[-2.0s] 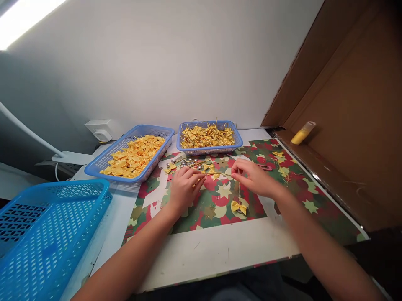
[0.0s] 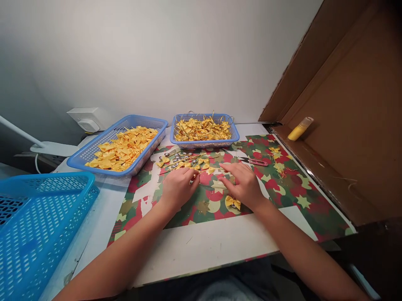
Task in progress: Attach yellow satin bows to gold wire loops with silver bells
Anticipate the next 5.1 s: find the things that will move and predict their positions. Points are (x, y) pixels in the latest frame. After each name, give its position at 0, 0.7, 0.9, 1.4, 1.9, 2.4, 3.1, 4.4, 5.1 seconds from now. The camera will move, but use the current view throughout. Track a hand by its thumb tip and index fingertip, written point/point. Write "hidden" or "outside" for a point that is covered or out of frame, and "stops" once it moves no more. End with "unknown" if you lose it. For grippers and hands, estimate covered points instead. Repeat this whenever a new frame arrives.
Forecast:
yellow satin bow with silver bell: (232, 203) (232, 203) (232, 203) (232, 203) (232, 203) (232, 203) (232, 203) (242, 206) (221, 181)
gold wire loop: (195, 176) (206, 178) (210, 182) (213, 186) (216, 187) (217, 194) (222, 192) (237, 176) (226, 184)
sewing needle with yellow thread: (220, 174) (217, 175) (215, 179) (215, 183) (216, 182) (217, 187) (220, 185) (232, 172) hidden
left hand: (197, 175)/(196, 178) (212, 179)/(204, 182) (213, 180)/(203, 184) (215, 182)/(206, 187) (216, 185)/(207, 190) (215, 189)/(211, 190) (226, 204)/(226, 193) (238, 206)/(234, 203) (222, 183)/(216, 181)
right hand: (221, 177)/(217, 168) (222, 177)/(220, 179) (215, 182)/(218, 182) (216, 182)/(219, 182) (217, 182)/(220, 182) (219, 189)/(222, 197) (223, 186)/(227, 196) (235, 172)/(238, 179) (227, 181)/(231, 189)

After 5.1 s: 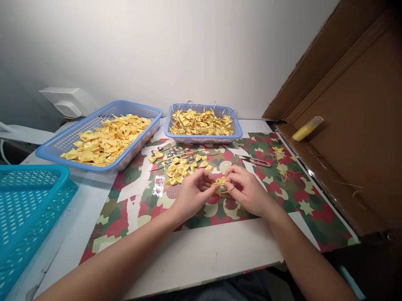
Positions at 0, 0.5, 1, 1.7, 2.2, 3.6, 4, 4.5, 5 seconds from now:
yellow satin bow with silver bell: (221, 184) (222, 196) (227, 198) (219, 183) (217, 182) (228, 203) (226, 206) (226, 210) (216, 196)
gold wire loop: (226, 187) (230, 179) (225, 179) (226, 188) (220, 187) (220, 199) (219, 200) (219, 198) (209, 189)
sewing needle with yellow thread: hidden hidden hidden hidden hidden (247, 165) (236, 180) (221, 197) (274, 199)
left hand: (221, 185)/(214, 183) (224, 190)/(214, 189) (226, 199)/(218, 195) (221, 184)/(212, 185) (222, 186)/(212, 186) (226, 207)/(218, 201) (226, 207)/(218, 201) (226, 208)/(218, 203) (219, 195)/(211, 191)
right hand: (227, 183)/(231, 192) (229, 181)/(233, 188) (224, 177)/(229, 184) (225, 182)/(226, 192) (223, 184)/(226, 194) (253, 169)/(246, 171) (245, 201)/(237, 204) (225, 197)/(226, 209) (314, 199)/(308, 216)

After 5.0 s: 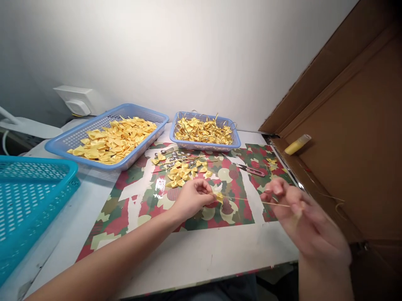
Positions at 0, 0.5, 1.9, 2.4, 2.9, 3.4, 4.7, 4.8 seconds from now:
yellow satin bow with silver bell: (217, 197) (216, 191) (218, 198) (232, 238) (215, 192) (212, 187) (212, 192) (212, 192)
gold wire loop: (208, 193) hidden (202, 193) (214, 229) (202, 189) (199, 186) (197, 188) (196, 189)
sewing needle with yellow thread: (267, 202) (304, 197) (252, 209) (236, 161) (236, 176) (217, 191) (218, 194) (218, 194)
left hand: (217, 199)/(210, 194) (207, 193)/(208, 198) (215, 199)/(203, 185) (233, 237)/(218, 216) (213, 191)/(200, 187) (209, 187)/(199, 186) (209, 193)/(199, 189) (211, 193)/(199, 189)
right hand: (298, 202)/(294, 217) (362, 189)/(357, 199) (255, 201)/(256, 211) (236, 159)/(238, 165) (236, 174)/(234, 179) (225, 193)/(219, 199) (225, 195)/(222, 203) (225, 195)/(222, 204)

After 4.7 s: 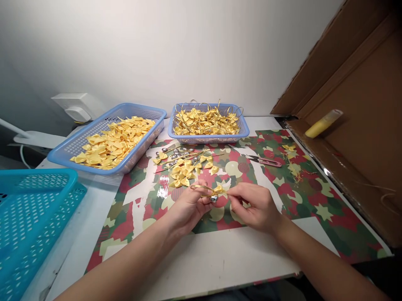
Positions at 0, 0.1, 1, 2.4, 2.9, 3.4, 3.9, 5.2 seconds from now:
gold wire loop: (200, 188) (200, 189) (200, 194) (204, 197) (198, 203) (199, 197) (201, 192) (206, 194)
sewing needle with yellow thread: (225, 194) (225, 194) (226, 196) (227, 195) (227, 196) (228, 196) (226, 192) (216, 191)
left hand: (214, 193)/(203, 189) (216, 192)/(204, 189) (219, 193)/(208, 189) (223, 199)/(217, 200) (220, 201)/(209, 209) (221, 194)/(206, 200) (221, 192)/(211, 189) (215, 187)/(205, 186)
right hand: (234, 195)/(230, 204) (233, 195)/(231, 205) (234, 196)/(231, 207) (231, 196)/(231, 204) (231, 197)/(232, 204) (235, 196)/(232, 205) (232, 193)/(231, 203) (223, 195)/(219, 194)

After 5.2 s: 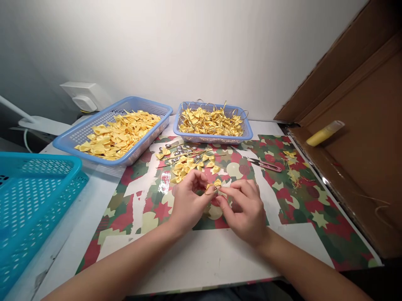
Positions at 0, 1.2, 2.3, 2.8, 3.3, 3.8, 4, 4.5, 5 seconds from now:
yellow satin bow with silver bell: (214, 186) (216, 187) (219, 193) (222, 193) (221, 189) stops
gold wire loop: (208, 191) (211, 188) (211, 192) (212, 189) (212, 182) (213, 180) stops
sewing needle with yellow thread: (218, 190) hidden hidden (356, 204) (238, 190) (226, 197) (227, 196) stops
left hand: (216, 186)/(207, 184) (213, 188)/(205, 187) (220, 193)/(202, 189) (221, 191)/(217, 193) (221, 191)/(216, 188) (222, 189)/(216, 190) (222, 189)/(217, 191) (224, 189)/(219, 191) (223, 189)/(214, 188)
right hand: (224, 194)/(220, 192) (224, 186)/(218, 190) unknown

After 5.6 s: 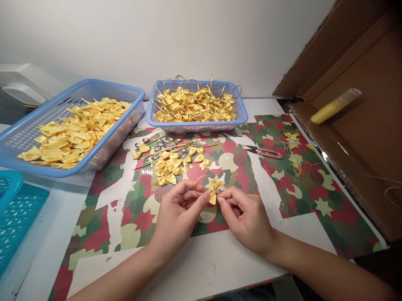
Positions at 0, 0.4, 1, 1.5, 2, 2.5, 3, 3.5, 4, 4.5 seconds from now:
yellow satin bow with silver bell: (215, 189) (214, 189) (215, 192) (215, 192) (214, 197) (215, 200) (213, 201) (214, 197) (214, 193) (213, 191)
gold wire loop: (200, 181) (200, 183) (201, 183) (201, 182) (197, 189) (198, 192) (197, 190) (198, 189) (202, 190) (204, 192)
left hand: (212, 193)/(202, 193) (212, 193)/(200, 196) (209, 191)/(200, 195) (208, 192)/(203, 194) (209, 194)/(207, 205) (212, 200)/(210, 210) (209, 194)/(209, 207) (209, 193)/(206, 208) (207, 195)/(202, 209) (208, 195)/(204, 212)

